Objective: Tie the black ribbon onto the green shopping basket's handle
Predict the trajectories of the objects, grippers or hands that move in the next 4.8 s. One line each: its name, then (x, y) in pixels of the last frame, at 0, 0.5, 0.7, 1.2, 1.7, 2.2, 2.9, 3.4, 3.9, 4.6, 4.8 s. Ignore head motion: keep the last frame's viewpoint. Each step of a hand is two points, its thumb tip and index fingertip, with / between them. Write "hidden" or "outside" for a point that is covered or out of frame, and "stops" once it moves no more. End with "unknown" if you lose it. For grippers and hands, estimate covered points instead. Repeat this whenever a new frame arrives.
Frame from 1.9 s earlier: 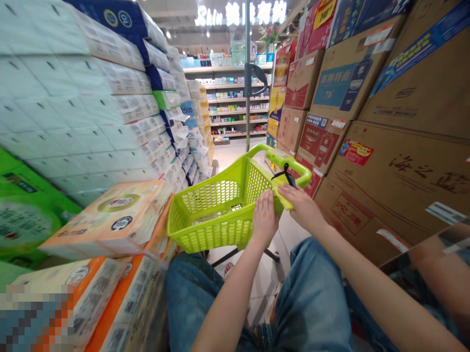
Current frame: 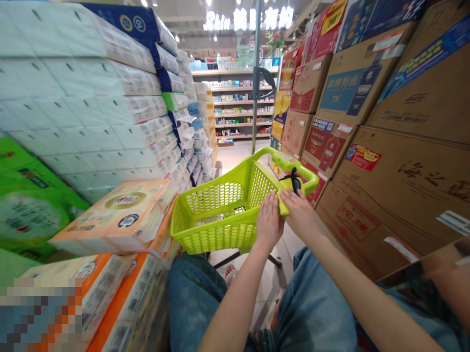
yellow cloth with black ribbon trim: (289, 193) (310, 182) (284, 196) (303, 185) (307, 186) (284, 197) (285, 197) (317, 180) (295, 193) (287, 199) (314, 185)
right hand: (291, 211)/(277, 194) (307, 199)/(298, 182) (289, 214)/(273, 198) (299, 201)/(290, 186) (316, 205)/(298, 189) (289, 217)/(272, 200) (287, 217)/(272, 200) (318, 194)/(308, 179) (304, 212)/(285, 197) (293, 219)/(275, 202) (318, 203)/(303, 186)

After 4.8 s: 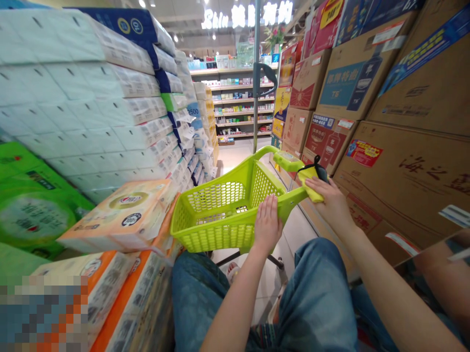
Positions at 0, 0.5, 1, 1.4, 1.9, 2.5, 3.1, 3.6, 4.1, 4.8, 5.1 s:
yellow cloth with black ribbon trim: (312, 182) (286, 194) (293, 188) (314, 180) (287, 195) (284, 195) (284, 194) (304, 183) (312, 181) (312, 181) (285, 194)
right hand: (317, 199)/(302, 183) (295, 213)/(276, 198) (293, 210)/(277, 194) (318, 197)/(304, 182) (298, 212)/(277, 196) (292, 216)/(271, 199) (286, 214)/(269, 199) (301, 204)/(288, 187) (315, 199)/(301, 182) (316, 197)/(302, 182) (290, 213)/(274, 196)

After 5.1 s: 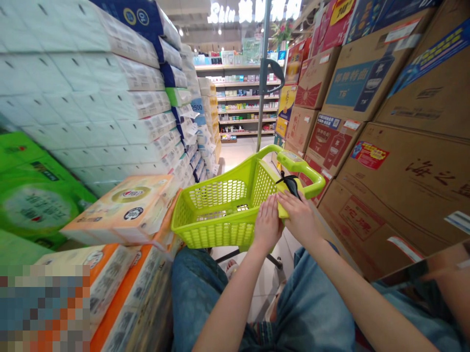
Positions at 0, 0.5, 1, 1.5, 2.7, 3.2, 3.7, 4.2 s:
yellow cloth with black ribbon trim: (288, 194) (317, 181) (308, 186) (288, 194) (317, 181) (314, 184) (288, 195) (314, 183)
right hand: (292, 213)/(277, 195) (317, 197)/(305, 182) (314, 204)/(297, 188) (288, 215)/(273, 198) (310, 199)/(299, 181) (320, 201)/(304, 186) (289, 216)/(274, 199) (309, 203)/(298, 186)

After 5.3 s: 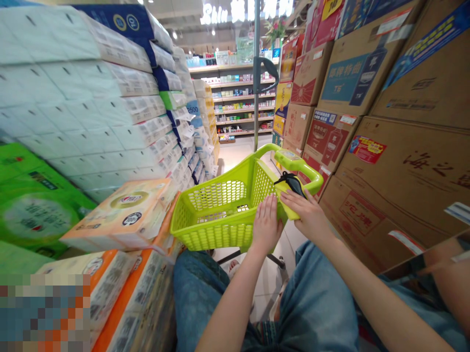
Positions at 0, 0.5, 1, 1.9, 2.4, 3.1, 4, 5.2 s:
yellow cloth with black ribbon trim: (289, 195) (284, 191) (312, 178) (288, 193) (317, 185) (299, 200) (314, 186) (309, 188)
left hand: (279, 219)/(276, 197) (279, 218)/(275, 197) (279, 218)/(276, 196) (278, 221)/(276, 198) (280, 220)/(276, 198) (282, 219)/(285, 201) (284, 216)/(282, 197) (282, 215)/(281, 196)
right hand: (299, 213)/(277, 197) (285, 210)/(272, 195) (310, 197)/(297, 181) (291, 214)/(274, 196) (311, 208)/(307, 185) (299, 222)/(289, 206) (309, 211)/(307, 189) (308, 210)/(300, 190)

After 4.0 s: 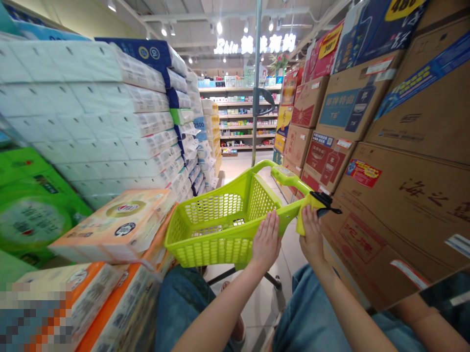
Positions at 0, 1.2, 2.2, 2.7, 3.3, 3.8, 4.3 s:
yellow cloth with black ribbon trim: (311, 208) (305, 209) (314, 206) (321, 202) (299, 213) (297, 214) (294, 214)
right hand: (305, 233)/(303, 211) (305, 233)/(296, 211) (306, 229)/(306, 206) (309, 224)/(314, 202) (298, 236)/(290, 215) (299, 235)/(290, 215) (296, 236)/(283, 217)

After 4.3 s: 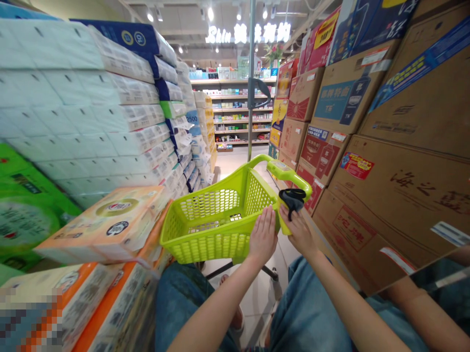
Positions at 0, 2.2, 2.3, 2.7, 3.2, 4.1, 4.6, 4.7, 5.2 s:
green shopping basket cart: (231, 214) (262, 201) (261, 200) (261, 205) (262, 200) (250, 213) (243, 214) (242, 216) (240, 219)
yellow cloth with black ribbon trim: (290, 207) (225, 206) (227, 204) (238, 209) (228, 206) (215, 224) (210, 231) (210, 231) (244, 263)
left hand: (274, 232)/(274, 211) (234, 197)/(237, 195) (233, 196)/(236, 198) (240, 227)/(243, 205) (232, 221)/(235, 207) (213, 244)/(212, 212) (205, 249)/(210, 223) (203, 249)/(209, 221) (239, 311)/(266, 285)
right hand: (292, 229)/(279, 210) (214, 226)/(220, 197) (222, 220)/(223, 197) unknown

